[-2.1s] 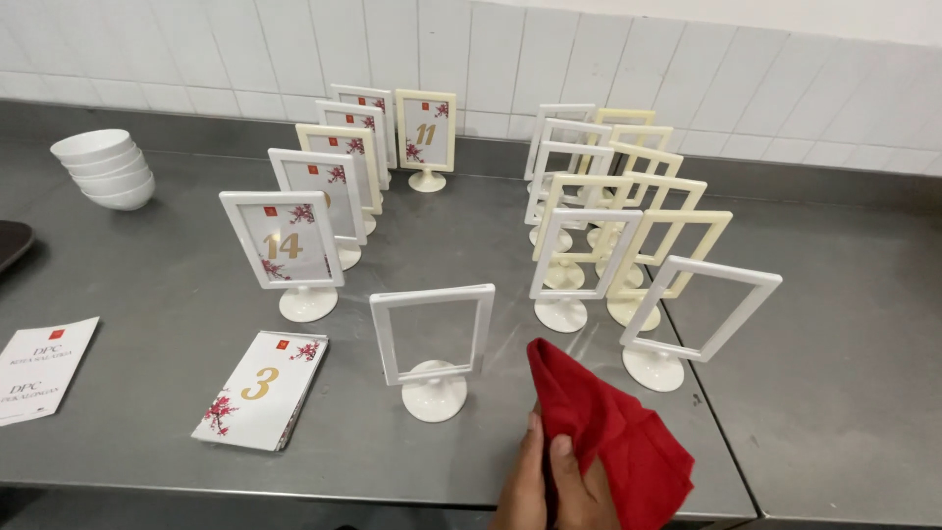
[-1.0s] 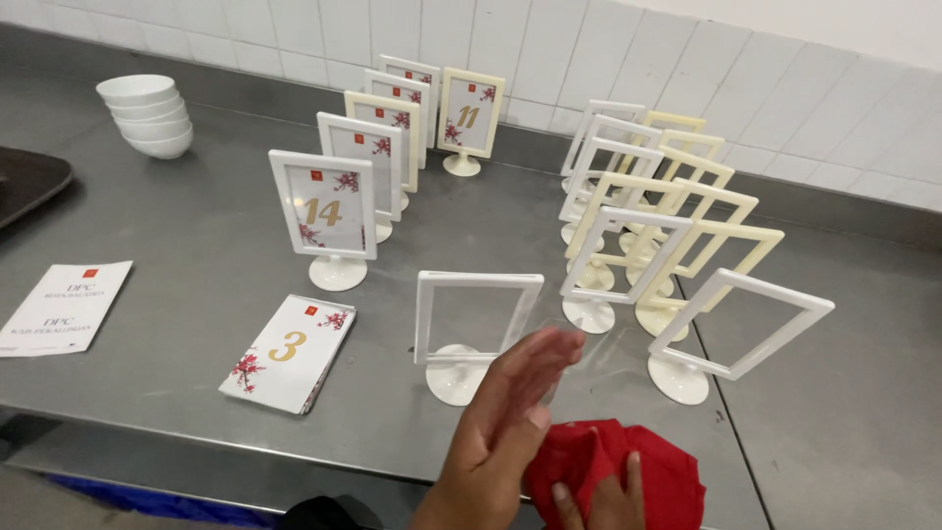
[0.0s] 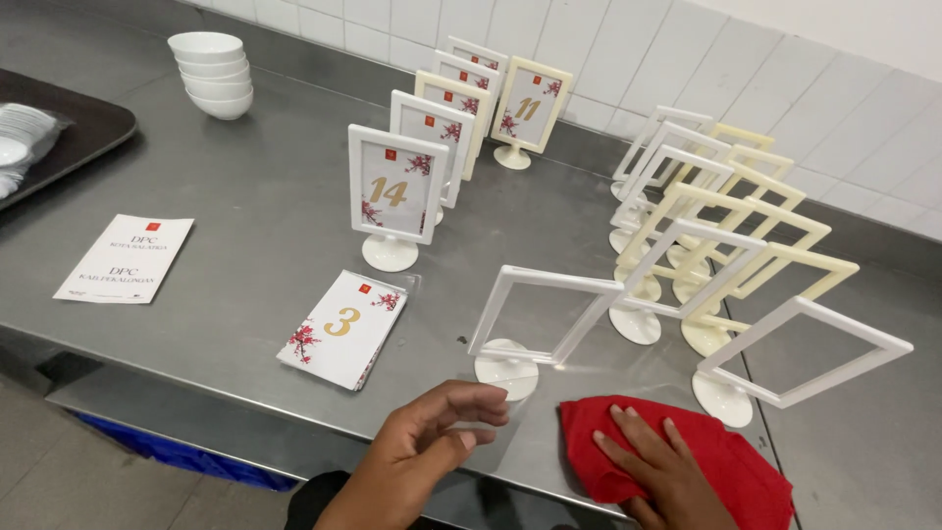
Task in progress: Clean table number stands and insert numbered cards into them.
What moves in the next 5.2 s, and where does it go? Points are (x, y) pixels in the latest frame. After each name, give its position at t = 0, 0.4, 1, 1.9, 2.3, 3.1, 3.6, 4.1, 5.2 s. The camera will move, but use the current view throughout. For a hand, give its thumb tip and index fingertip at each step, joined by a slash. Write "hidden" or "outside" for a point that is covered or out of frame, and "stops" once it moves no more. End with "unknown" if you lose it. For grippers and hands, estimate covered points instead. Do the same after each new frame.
red cloth: (670, 456) (636, 451) (636, 451) (636, 451) (636, 451) (636, 451) (636, 451) (636, 451) (716, 451)
number 3 card: (343, 325) (343, 325) (343, 325) (343, 325) (343, 325) (343, 325) (343, 325) (343, 325) (322, 336)
clear plastic sheet: (478, 420) (595, 433) (653, 267) (610, 268) (591, 269) (592, 272) (552, 316) stops
left hand: (472, 436)/(504, 402) (569, 442)/(606, 406) (506, 336)/(508, 316) (511, 336)/(510, 311) (536, 313)/(525, 287) (525, 314)/(527, 312) (514, 344)/(513, 334) (506, 364)/(498, 319) (306, 352)/(329, 333)
right hand: (630, 501)/(595, 435) (584, 482)/(585, 450) (654, 259)/(653, 247) (626, 271)/(623, 262) (617, 279)/(612, 271) (628, 270)/(678, 192) (612, 293)/(611, 270) (630, 303)/(644, 259) (708, 440)/(701, 431)

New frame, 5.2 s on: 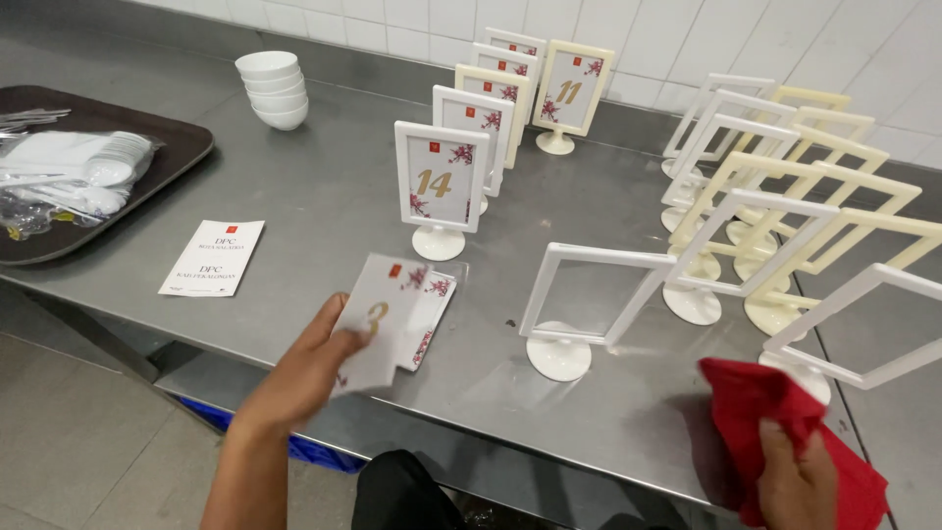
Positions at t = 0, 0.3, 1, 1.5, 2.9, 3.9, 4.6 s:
red cloth: (780, 434) (774, 424) (787, 441) (789, 446) (800, 435) (745, 486) (789, 479)
number 3 card: (375, 321) (577, 426) (650, 447) (659, 480) (716, 458) (665, 396) (630, 407)
left hand: (362, 335)/(382, 318) (562, 469)/(571, 381) (635, 391)/(684, 402) (653, 392)/(710, 406) (702, 404)/(735, 395) (636, 349)/(682, 341) (631, 405)/(690, 363)
right hand: (772, 424)/(764, 415) (780, 447)/(781, 430) (667, 398)/(672, 348) (665, 402)/(671, 351) (784, 452)/(760, 442) (634, 529)/(627, 454) (689, 468)/(706, 398)

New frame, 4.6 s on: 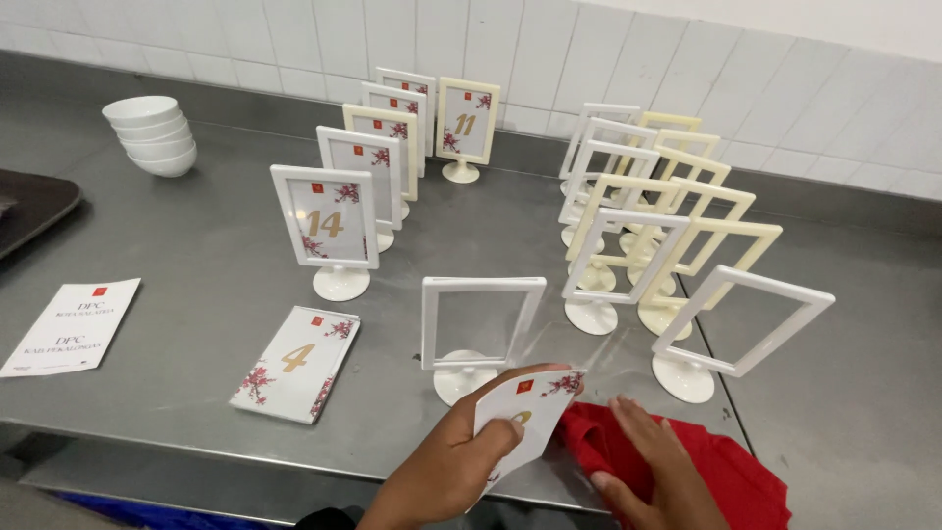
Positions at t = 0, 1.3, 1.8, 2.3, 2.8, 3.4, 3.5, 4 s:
red cloth: (684, 468) (616, 459) stops
number 3 card: (523, 424) (538, 252) (500, 259) (485, 262) (464, 295) (473, 313) (474, 321) (477, 327)
left hand: (519, 422)/(573, 373) (448, 300)/(453, 274) (449, 298)/(458, 290) (449, 307)/(460, 307) (456, 331)/(461, 320) (457, 341)/(463, 325) (456, 341)/(464, 328) (457, 364)/(459, 359)
right hand: (601, 472)/(613, 401) (548, 271)/(545, 258) (531, 276)/(518, 252) (539, 254)/(561, 176) (518, 287)/(510, 248) (517, 309)/(508, 258) (520, 312)/(520, 248) (585, 407)/(588, 348)

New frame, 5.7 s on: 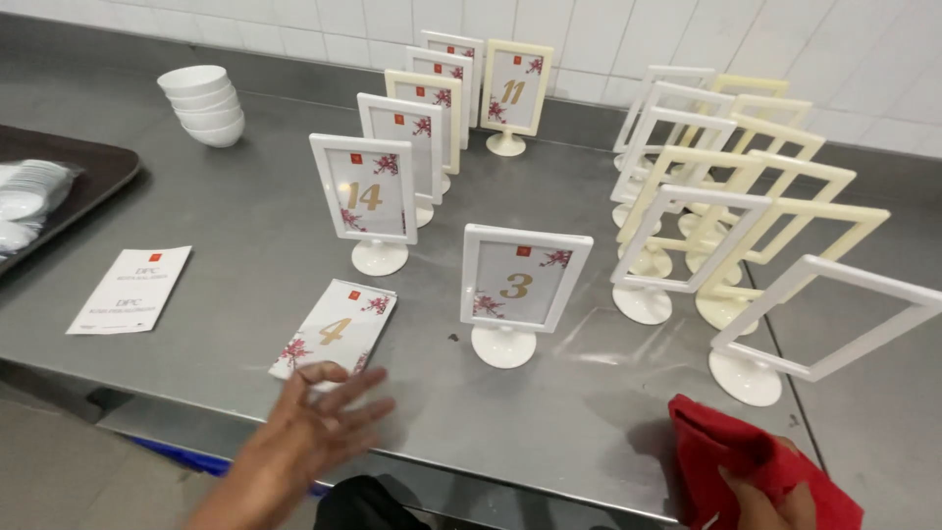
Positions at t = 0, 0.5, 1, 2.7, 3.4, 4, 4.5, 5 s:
red cloth: (751, 468) (718, 459) (687, 450) hidden (655, 465) (683, 426) (698, 424) (656, 449)
clear plastic sheet: (336, 386) (604, 431) (574, 437) (585, 435) (593, 431) (577, 424) (599, 422) (554, 391)
left hand: (345, 407)/(348, 379) (574, 381)/(647, 374) (568, 389)/(625, 368) (587, 405)/(610, 367) (576, 390)/(617, 376) (598, 396)/(588, 376) (598, 435)/(612, 360) (503, 354)/(565, 336)

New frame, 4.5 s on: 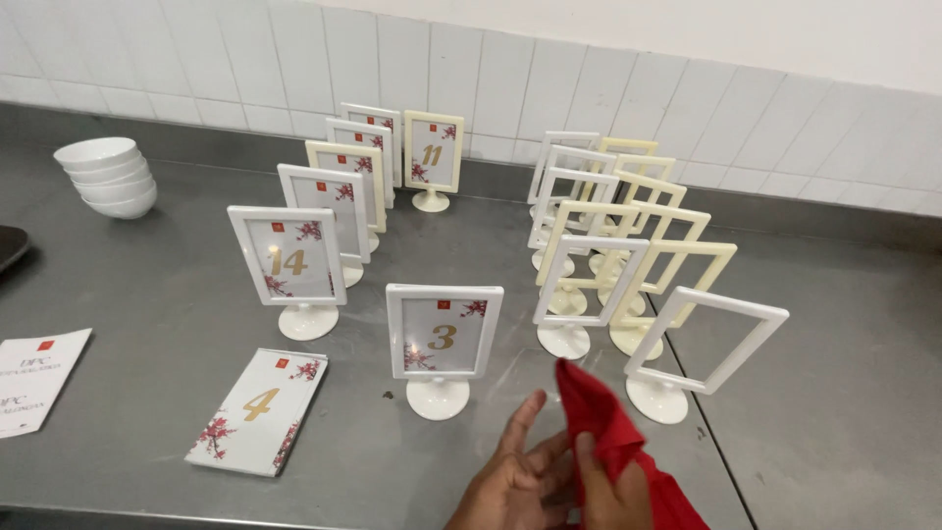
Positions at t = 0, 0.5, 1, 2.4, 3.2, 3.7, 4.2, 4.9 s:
red cloth: (615, 445) (581, 477) (580, 479) (577, 467) (625, 473) (652, 477) (591, 473) (639, 464)
clear plastic sheet: (533, 456) (489, 432) (419, 427) (475, 446) (412, 417) (431, 439) (457, 470) (434, 457)
left hand: (530, 470)/(539, 395) (437, 402)/(494, 377) (364, 395)/(438, 358) (444, 409)/(499, 385) (347, 391)/(428, 358) (380, 410)/(436, 371) (441, 406)/(487, 397) (411, 437)/(446, 390)
right hand: (585, 434)/(585, 417) (477, 515)/(473, 474) (495, 518)/(485, 501) (495, 514)/(492, 418) unknown

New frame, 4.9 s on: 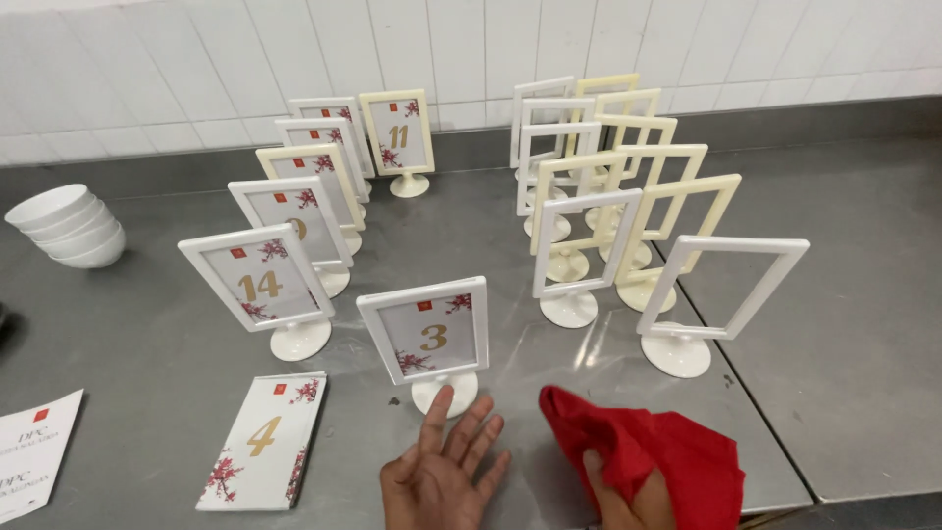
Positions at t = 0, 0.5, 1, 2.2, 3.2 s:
red cloth: (655, 453) (625, 455) (591, 456) (513, 506) (513, 506)
clear plastic sheet: (445, 464) (460, 467) (502, 449) (465, 427) (471, 265)
left hand: (416, 450)/(448, 390) (424, 440)/(402, 395) (478, 434)/(501, 379) outside/(410, 394) (375, 313)/(382, 283)

